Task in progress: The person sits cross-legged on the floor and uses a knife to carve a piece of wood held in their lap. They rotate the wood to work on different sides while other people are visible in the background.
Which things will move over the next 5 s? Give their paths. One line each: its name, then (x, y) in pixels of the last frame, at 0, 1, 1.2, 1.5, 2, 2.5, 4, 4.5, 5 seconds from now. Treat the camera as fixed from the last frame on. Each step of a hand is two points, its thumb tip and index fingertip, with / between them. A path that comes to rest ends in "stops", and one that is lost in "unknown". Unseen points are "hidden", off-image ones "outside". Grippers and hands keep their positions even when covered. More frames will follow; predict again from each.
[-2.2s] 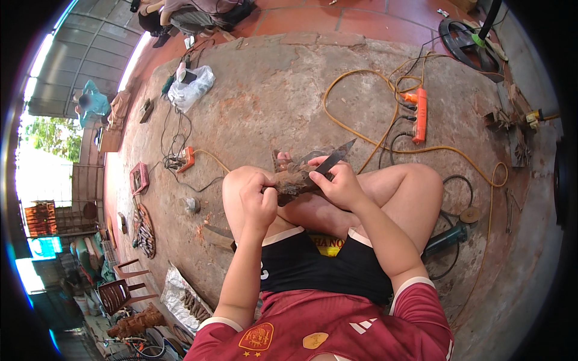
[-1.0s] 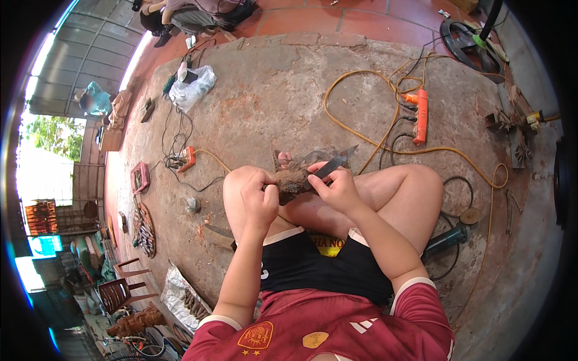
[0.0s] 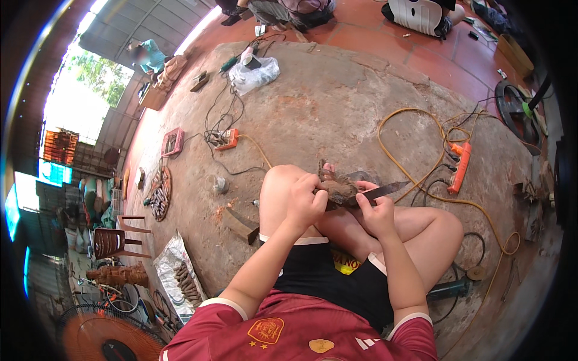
dark pointed knife blade: (383, 190) (379, 192) (385, 191) (385, 191) (383, 194) (380, 198) (379, 192) (369, 208) (376, 194)
left hand: (321, 190)/(319, 191) (315, 191)/(318, 189) (315, 190)/(317, 189) (315, 191)/(318, 189) (316, 189)/(318, 188) (314, 188)/(316, 187) (309, 184)/(313, 184) stops

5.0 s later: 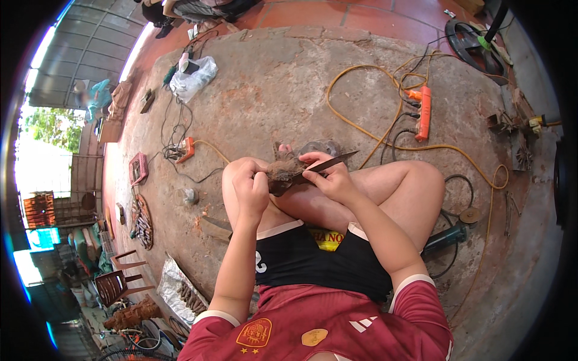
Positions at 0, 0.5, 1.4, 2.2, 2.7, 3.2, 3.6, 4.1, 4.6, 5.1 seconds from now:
brown carved wood piece: (286, 171) (289, 169) (290, 167) (288, 170) (286, 170) (290, 168) (290, 168) (287, 171) (301, 172) (319, 183)
dark pointed knife blade: (331, 162) (338, 159) (340, 160) (336, 163) (331, 171) (341, 159) (336, 160) (329, 156) (344, 144) (349, 143)
left hand: (258, 173)/(262, 174) (264, 171)/(265, 173) (265, 170)/(266, 173) (261, 173)/(263, 174) (259, 173)/(263, 173) (261, 171)/(265, 171) (261, 173)/(264, 173) (258, 175)/(262, 175) (282, 180)/(281, 178) (304, 204)/(304, 199)
right hand: (306, 172)/(306, 170) (312, 167)/(311, 166) (314, 168)/(312, 167) (307, 171)/(308, 169) (305, 174)/(307, 171) (315, 163)/(312, 161) (309, 166)/(307, 161) (304, 166)/(302, 162) (320, 156)/(316, 152) (327, 157)/(322, 153)

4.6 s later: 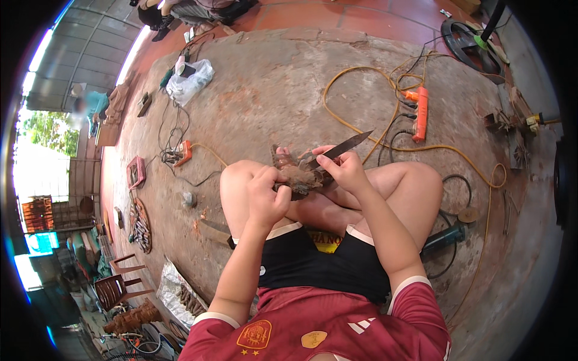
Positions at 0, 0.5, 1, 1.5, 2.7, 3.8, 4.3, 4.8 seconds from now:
brown carved wood piece: (301, 176) (318, 186) (323, 191) (320, 189) (305, 168) (303, 168) (301, 167) (294, 173)
dark pointed knife blade: (343, 147) (348, 146) (343, 143) (341, 139) (352, 135) (344, 141) (344, 141) (336, 144)
left hand: (282, 184)/(281, 181) (304, 208)/(304, 203) (311, 222)/(312, 214) (311, 224)/(312, 214) (274, 182)/(272, 177) (272, 181)/(273, 177) (266, 181)/(266, 175) (262, 190)/(263, 184)
right hand: (319, 159)/(315, 155) (326, 160)/(322, 156) (326, 158)/(330, 161) (330, 151)/(338, 154) (334, 143)/(337, 148) (328, 153)/(332, 154) (326, 149)/(331, 152) (318, 155)/(322, 156)

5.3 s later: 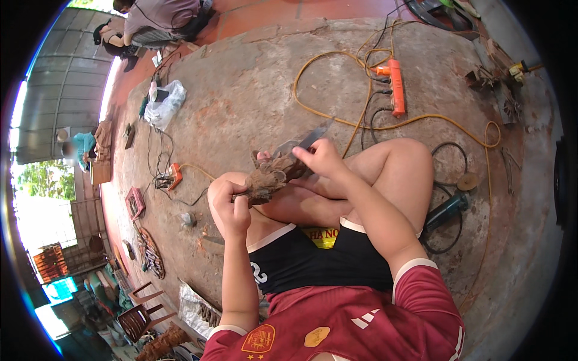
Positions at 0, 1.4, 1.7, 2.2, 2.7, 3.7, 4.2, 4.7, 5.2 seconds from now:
brown carved wood piece: (274, 176) (262, 171) (264, 172) (267, 162) (266, 163) (262, 169) (262, 167) (267, 167) (272, 163)
dark pointed knife blade: (312, 138) (290, 165) (294, 153) (314, 139) (311, 141) (308, 135) (306, 137) (299, 143) (323, 127)
left hand: (242, 198)/(243, 192) (221, 191)/(227, 189) (225, 189)/(230, 187) (222, 161)/(228, 166) (221, 160)/(226, 168) (218, 178)/(223, 183) (218, 176)/(224, 180) (226, 178)/(232, 178) (235, 173)/(236, 176)
right hand: (293, 153)/(298, 155) (275, 162)/(282, 168) (279, 162)/(285, 165) (289, 144)/(295, 152) (286, 146)/(287, 152) (287, 145)/(297, 153) (282, 146)/(292, 155) (284, 152)/(292, 155) (300, 138)/(306, 144)

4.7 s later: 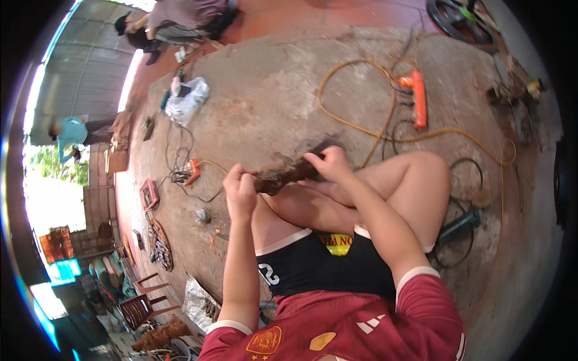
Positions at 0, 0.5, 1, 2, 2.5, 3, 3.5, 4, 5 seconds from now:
brown carved wood piece: (287, 169) (293, 166) (292, 169) (293, 168) (291, 172) (288, 177) (296, 179) stops
dark pointed knife blade: (321, 147) (345, 133) (336, 141) (335, 141) (341, 133) (327, 142) (331, 144) (330, 147) (327, 148)
left hand: (246, 177)/(252, 177) (255, 173)/(256, 176) (261, 175)/(261, 176) (260, 176)/(260, 177) (255, 184)/(256, 181) (266, 190)/(267, 182) (275, 192)/(274, 186) stops
right hand: (305, 156)/(313, 159) (323, 143)/(327, 149) (317, 152)/(320, 157) (316, 152)/(324, 158) (318, 146)/(320, 150) (306, 167)/(309, 166) (313, 166)/(319, 165) (312, 169)/(315, 168) (311, 171)/(311, 171)

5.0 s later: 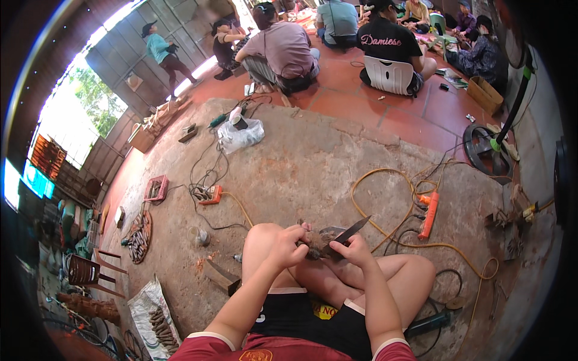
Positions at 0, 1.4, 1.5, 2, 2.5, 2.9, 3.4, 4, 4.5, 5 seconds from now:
dark pointed knife blade: (351, 231) (374, 224) (370, 226) (364, 225) (364, 225) (370, 225) (360, 230) (365, 230) (366, 229) (356, 232)
right hand: (332, 243)/(331, 244) (351, 232)/(350, 234) (346, 234)/(345, 236) (343, 233)/(343, 235) (344, 232)/(344, 235) (349, 232)/(349, 235) (338, 238)/(339, 241) (344, 235)/(343, 237) (343, 236)/(343, 237) (335, 240)/(335, 241)

